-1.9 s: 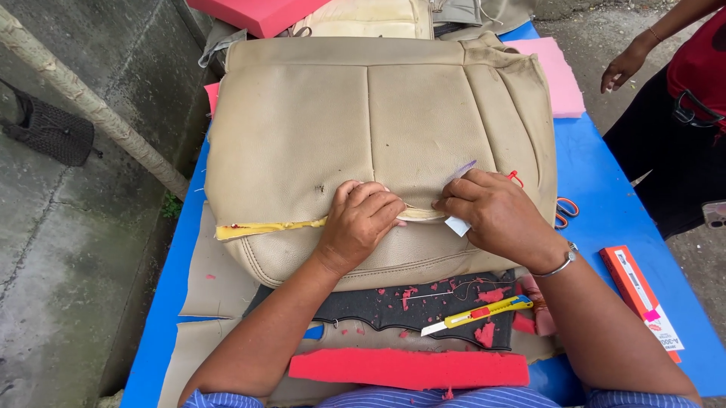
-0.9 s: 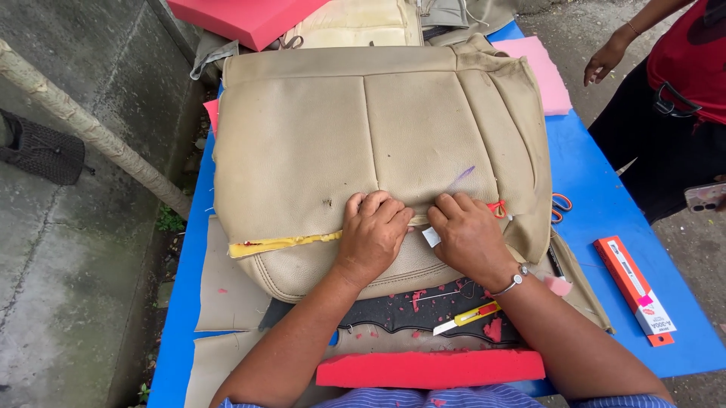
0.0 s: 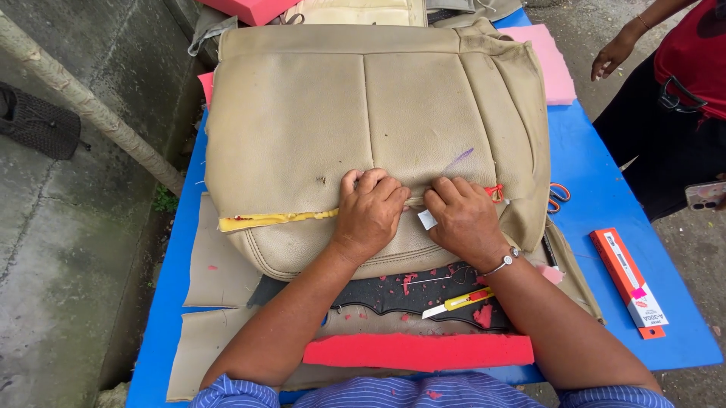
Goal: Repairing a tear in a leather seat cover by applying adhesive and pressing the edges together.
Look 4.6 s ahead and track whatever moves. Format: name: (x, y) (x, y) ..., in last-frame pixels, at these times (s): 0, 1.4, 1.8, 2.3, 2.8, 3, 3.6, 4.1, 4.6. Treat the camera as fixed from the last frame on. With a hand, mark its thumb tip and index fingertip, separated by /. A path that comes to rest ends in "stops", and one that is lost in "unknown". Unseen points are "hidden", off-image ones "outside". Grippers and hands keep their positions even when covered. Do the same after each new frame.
adhesive tube with red nozzle: (430, 218) (480, 196) (468, 228) (486, 212) (548, 193) (581, 195) (536, 203) (576, 195) (538, 201)
left hand: (408, 203)/(405, 195) (405, 210)/(405, 197) (408, 211)/(405, 197) (406, 212)/(404, 199) (411, 217)/(410, 198) (470, 207)/(469, 183) (469, 168)/(466, 179) (469, 173)/(472, 177) (478, 178)/(483, 174)
right hand: (441, 215)/(430, 198) (460, 191)/(465, 183) (442, 217)/(445, 220) (467, 200)/(466, 205) (526, 179)/(528, 185) (551, 179)/(553, 183) (521, 187)/(519, 189) (551, 180)/(556, 182) (515, 189)/(518, 190)

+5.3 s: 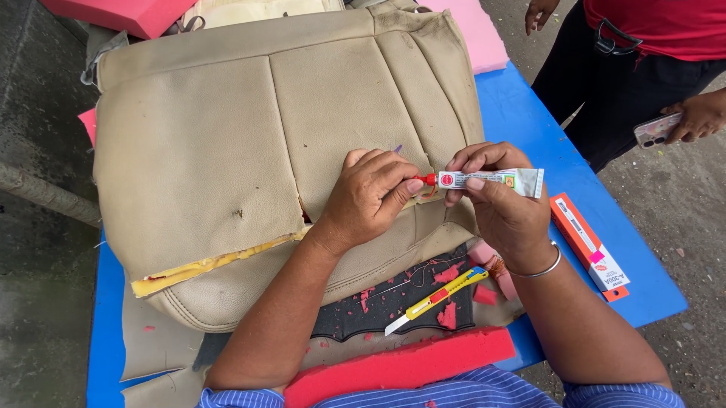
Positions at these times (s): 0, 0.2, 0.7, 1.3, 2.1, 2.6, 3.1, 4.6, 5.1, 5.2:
adhesive tube with red nozzle: (488, 181) (497, 182) (537, 164) (503, 186) (507, 151) (491, 167) (450, 191) (460, 184) (447, 193) (456, 189)
left hand: (420, 181)/(423, 181) (427, 187)/(425, 190) (449, 223)/(422, 218) (423, 190)/(413, 156) (406, 174)/(414, 170) (406, 174)/(400, 156) (400, 174)/(387, 147) stops
right hand: (470, 181)/(471, 171) (486, 182)/(481, 175) (543, 163)/(529, 154) (482, 189)/(485, 176) (478, 152)/(482, 142) (467, 168)/(472, 159) (426, 185)/(431, 184) (439, 176)/(443, 178) (428, 184)/(430, 186) (433, 179)/(437, 181)

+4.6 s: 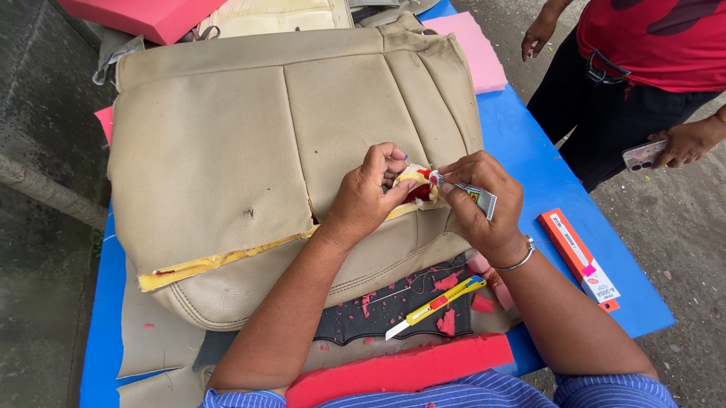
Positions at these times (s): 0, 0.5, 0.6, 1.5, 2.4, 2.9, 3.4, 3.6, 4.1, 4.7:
adhesive tube with red nozzle: (465, 192) (453, 199) (462, 196) (462, 195) (468, 188) (462, 197) (465, 195) (458, 199) (492, 169) (484, 168)
left hand: (408, 182)/(398, 156) (406, 183)/(398, 157) (408, 183)/(399, 158) (409, 182)/(400, 159) (412, 186)/(403, 161) (411, 188)/(403, 162) (413, 188)/(404, 162) (411, 188)/(403, 162) (424, 211)/(418, 172) (421, 189)/(418, 176)
right hand: (446, 183)/(449, 185) (435, 190)/(437, 193) (440, 186)/(443, 187) (443, 186)/(445, 189) (450, 180)/(454, 183) (439, 188)/(444, 192) (445, 186)/(448, 188) (434, 190)/(438, 194) (479, 169)/(481, 165) (473, 163)/(471, 160)

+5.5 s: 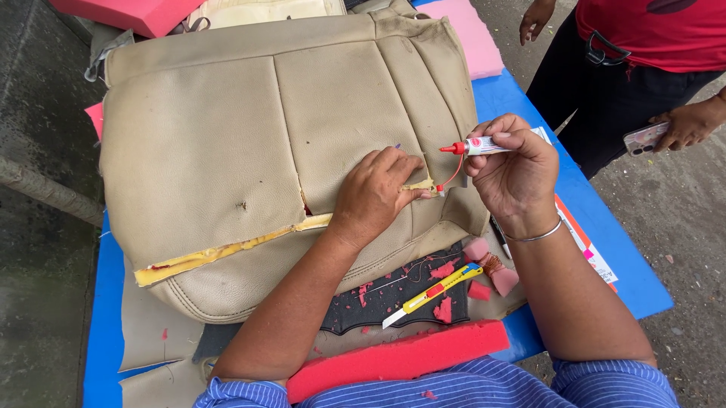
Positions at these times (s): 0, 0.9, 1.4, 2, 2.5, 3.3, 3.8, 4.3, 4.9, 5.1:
adhesive tube with red nozzle: (499, 143) (498, 143) (513, 135) (528, 130) (529, 146) (530, 149) (513, 164) (471, 189) stops
left hand: (429, 191)/(421, 164) (441, 192)/(419, 155) (459, 175)/(457, 165) (459, 167)/(453, 173) (442, 160)/(446, 159) (426, 163)/(424, 165) (435, 168)/(432, 167) stops
right hand: (497, 136)/(490, 130) (496, 137)/(489, 132) (518, 127)/(511, 123) (535, 125)/(527, 120) (511, 149)/(509, 141) (511, 152)/(509, 144) (488, 174)/(488, 162) (447, 181)/(447, 184) (450, 183)/(448, 192) (455, 179)/(452, 191)

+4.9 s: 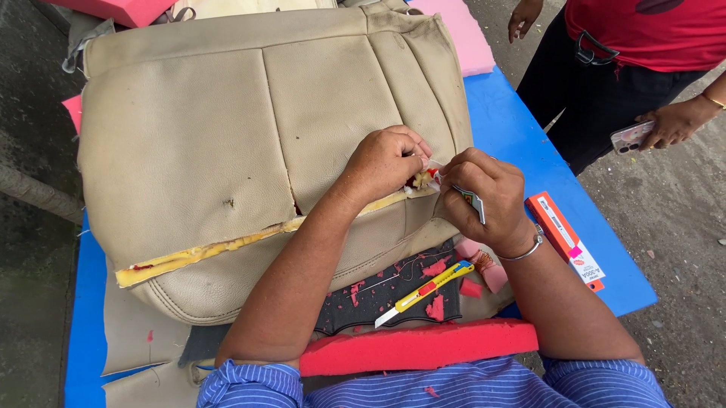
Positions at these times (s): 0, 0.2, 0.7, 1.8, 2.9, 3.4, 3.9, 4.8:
adhesive tube with red nozzle: (463, 195) (467, 191) (507, 167) (508, 158) (551, 127) (532, 130) (507, 140) (498, 161)
left hand: (423, 163)/(424, 166) (423, 164)/(424, 166) (423, 166)/(425, 166) (421, 170)/(423, 169) (426, 181)/(426, 176) (412, 212)/(418, 149) (386, 209)/(384, 169) (419, 179)/(424, 160)
right hand: (445, 181)/(442, 191) (449, 178)/(447, 189) (487, 168)/(490, 166) (491, 163)/(490, 155) (568, 128)/(559, 121) (547, 127)/(535, 123) (523, 134)/(507, 126) (484, 162)/(482, 155)

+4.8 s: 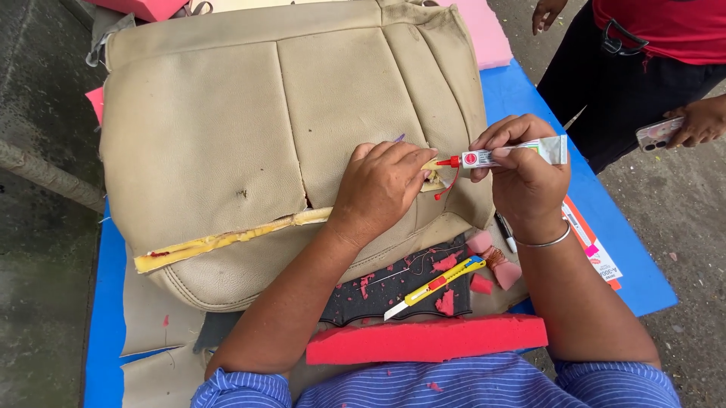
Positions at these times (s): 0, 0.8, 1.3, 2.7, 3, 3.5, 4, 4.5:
adhesive tube with red nozzle: (510, 155) (493, 159) (474, 181) (485, 176) (507, 166) (528, 136) (519, 137) (517, 139)
left hand: (429, 173)/(435, 154) (426, 173)/(428, 143) (421, 171)/(420, 137) (422, 173)/(424, 142) (425, 172)/(427, 143) (435, 180)/(426, 168) (428, 166)/(423, 166) (430, 189)/(426, 156)
right hand: (496, 156)/(494, 149) (475, 159)/(478, 150) (453, 173)/(456, 171) (463, 167)/(466, 167) (479, 165)/(484, 160) (540, 134)/(533, 127) (533, 133)/(521, 127) (528, 133)/(518, 128)

